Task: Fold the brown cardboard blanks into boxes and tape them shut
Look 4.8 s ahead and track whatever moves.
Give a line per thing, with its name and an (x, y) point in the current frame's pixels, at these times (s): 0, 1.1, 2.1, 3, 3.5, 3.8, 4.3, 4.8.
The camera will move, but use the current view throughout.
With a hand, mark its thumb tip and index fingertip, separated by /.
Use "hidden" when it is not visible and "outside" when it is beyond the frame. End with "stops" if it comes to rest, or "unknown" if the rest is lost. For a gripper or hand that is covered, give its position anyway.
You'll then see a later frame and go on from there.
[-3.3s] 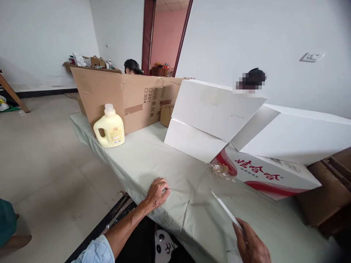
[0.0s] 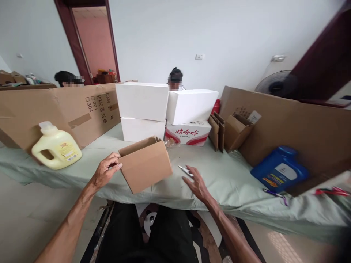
white utility knife: (186, 172) (186, 172) (186, 172) (185, 171) (193, 166) (172, 167) (152, 173) (149, 175)
small brown cardboard box: (145, 165) (149, 170) (150, 169) (151, 169) (150, 168) (149, 171) (146, 172) (146, 173)
left hand: (121, 164)/(114, 170) (134, 193)/(136, 168) (132, 189)/(132, 166) (133, 185)/(133, 158) (134, 188)/(127, 164) (134, 191)/(126, 172) stops
right hand: (184, 177)/(184, 167) (168, 180)/(166, 174) (172, 171)/(168, 171) (181, 170)/(184, 173) (192, 162)/(192, 169) (175, 169)/(173, 169) (158, 174)/(158, 174) (156, 176)/(155, 175)

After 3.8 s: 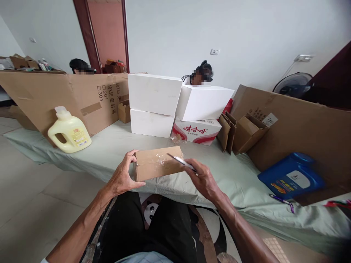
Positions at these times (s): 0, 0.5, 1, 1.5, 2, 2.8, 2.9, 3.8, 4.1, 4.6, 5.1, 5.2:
white utility knife: (183, 162) (163, 167) (161, 167) (159, 165) (169, 163) (201, 170) (197, 172) (205, 178) stops
left hand: (142, 181)/(136, 163) (143, 182)/(137, 164) (143, 182)/(138, 164) (144, 182)/(138, 162) (141, 182)/(137, 164) (138, 182)/(138, 158) (137, 182)/(139, 157) (144, 169)/(145, 158) (148, 164)/(149, 160) (148, 167)/(150, 163) (147, 165)/(150, 165) (147, 164)/(149, 165)
right hand: (185, 165)/(182, 165) (168, 167)/(167, 168) (167, 169)/(165, 168) (167, 163)/(168, 167) (179, 161)/(182, 168) (205, 171)/(201, 170) (202, 174)/(199, 175) (161, 165)/(162, 163) (163, 163)/(162, 162) stops

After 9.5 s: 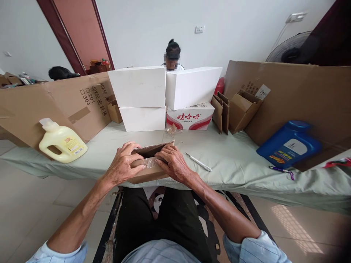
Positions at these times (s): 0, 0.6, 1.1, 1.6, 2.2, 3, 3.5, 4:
left hand: (142, 162)/(142, 161) (143, 162)/(143, 160) (144, 164)/(142, 161) (142, 162)/(143, 162) (143, 163)/(143, 161) (141, 161)/(143, 157) (137, 154)/(140, 149) (141, 145)/(145, 149)

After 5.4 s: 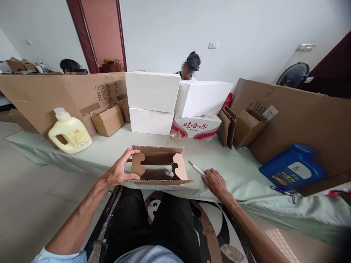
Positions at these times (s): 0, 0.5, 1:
white utility knife: (199, 169) (197, 165) (189, 168)
right hand: (204, 175)/(205, 176) (201, 169)/(201, 172) (178, 167)/(182, 152)

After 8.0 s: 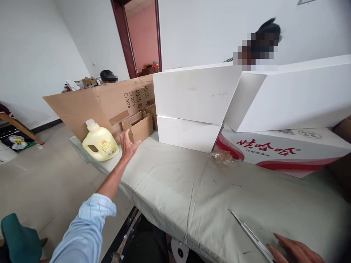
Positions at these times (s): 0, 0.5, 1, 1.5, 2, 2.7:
white utility knife: (252, 237) (255, 241) (261, 237) outside hidden hidden
small brown cardboard box: (138, 128) (139, 129) (148, 165) (179, 214) (199, 231) (192, 219)
left hand: (140, 141)/(131, 129) (135, 136)/(134, 136) (131, 161)/(132, 160) (160, 187)/(161, 183) (153, 231)/(164, 180) (162, 225)/(166, 190)

